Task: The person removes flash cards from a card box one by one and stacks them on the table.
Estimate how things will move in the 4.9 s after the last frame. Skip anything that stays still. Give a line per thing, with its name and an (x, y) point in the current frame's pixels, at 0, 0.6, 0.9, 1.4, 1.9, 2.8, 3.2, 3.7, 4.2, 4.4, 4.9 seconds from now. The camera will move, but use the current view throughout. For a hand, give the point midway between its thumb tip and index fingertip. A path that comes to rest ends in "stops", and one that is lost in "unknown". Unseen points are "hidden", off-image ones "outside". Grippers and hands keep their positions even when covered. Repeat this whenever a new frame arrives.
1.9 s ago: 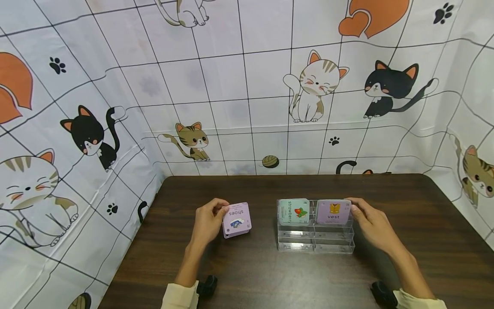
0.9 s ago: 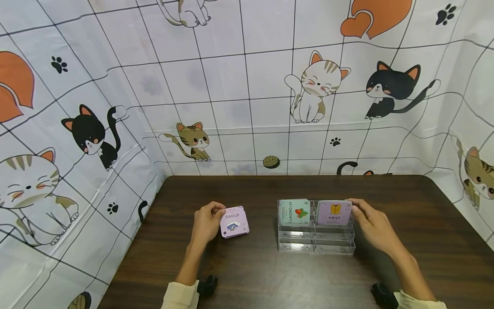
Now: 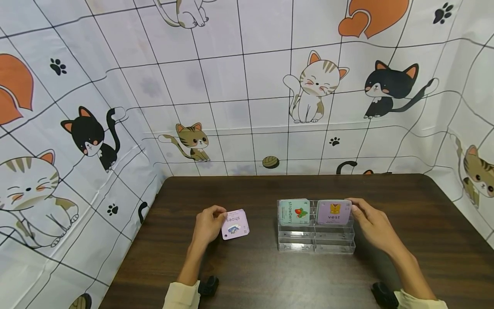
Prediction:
left hand: (229, 212) (227, 213) (228, 212) (234, 209) (238, 207) (248, 205) (252, 205) (256, 205) (261, 205) (264, 204) (269, 203)

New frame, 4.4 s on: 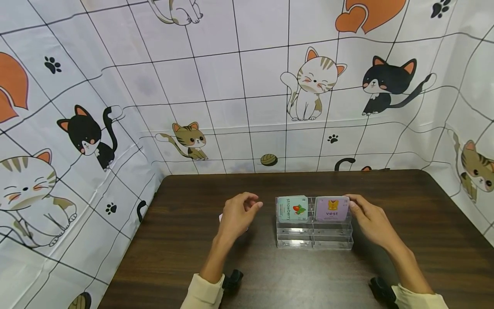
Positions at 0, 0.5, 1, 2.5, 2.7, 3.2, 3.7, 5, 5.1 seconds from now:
left hand: (262, 201) (267, 201) (275, 200) (288, 201) (289, 201) (287, 201) (287, 201) (285, 195) (285, 194)

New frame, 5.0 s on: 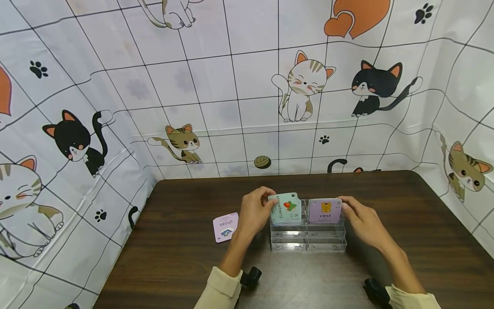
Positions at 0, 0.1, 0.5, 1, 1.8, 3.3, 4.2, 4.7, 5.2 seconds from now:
green strawberry flash card: (285, 207) (284, 206) (282, 203) (276, 198) (261, 194) (252, 196) (244, 200) (242, 200) (240, 202)
left hand: (279, 198) (278, 197) (276, 195) (270, 191) (255, 187) (245, 188) (237, 192) stops

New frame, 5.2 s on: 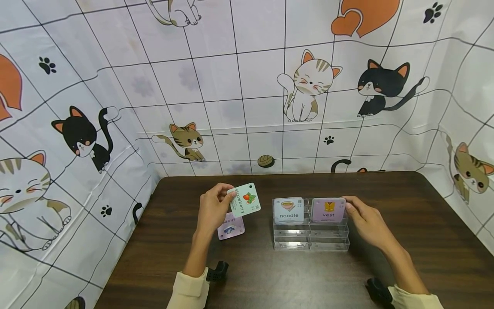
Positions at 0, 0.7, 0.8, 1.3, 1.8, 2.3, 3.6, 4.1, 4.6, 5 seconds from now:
green strawberry flash card: (244, 200) (239, 204) (238, 205) (232, 208) (231, 208) (229, 210) (225, 214) (227, 216) (228, 220) (228, 221)
left hand: (237, 191) (232, 194) (231, 195) (225, 198) (224, 198) (223, 200) (218, 203) (220, 206) (223, 209) (223, 209)

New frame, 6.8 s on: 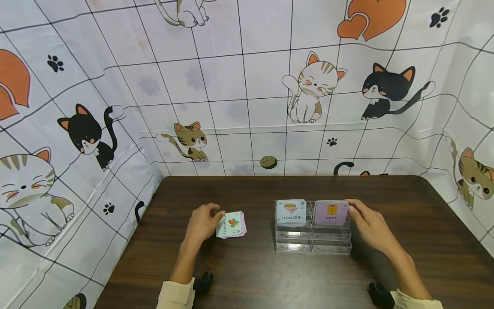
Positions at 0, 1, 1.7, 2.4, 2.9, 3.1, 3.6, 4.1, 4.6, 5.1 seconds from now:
left hand: (224, 210) (232, 205) (245, 204) (255, 205) (262, 205) (265, 205) (272, 205) (279, 205) (282, 203) (285, 202)

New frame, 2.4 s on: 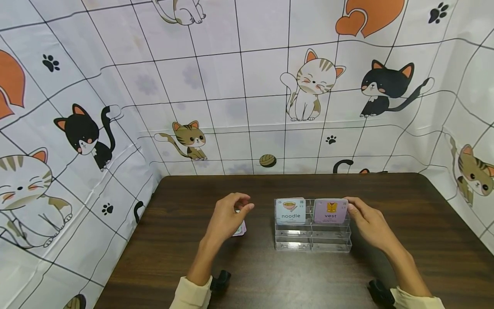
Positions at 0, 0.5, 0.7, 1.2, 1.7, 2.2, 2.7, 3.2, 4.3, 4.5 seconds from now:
light blue noodle flash card: (290, 211) (290, 211) (290, 211) (290, 211) (290, 211) (290, 211) (291, 211) (291, 211) (287, 201) (286, 200)
left hand: (254, 203) (261, 204) (264, 204) (272, 203) (278, 203) (281, 202) (285, 200) (286, 201) (279, 193) (278, 192)

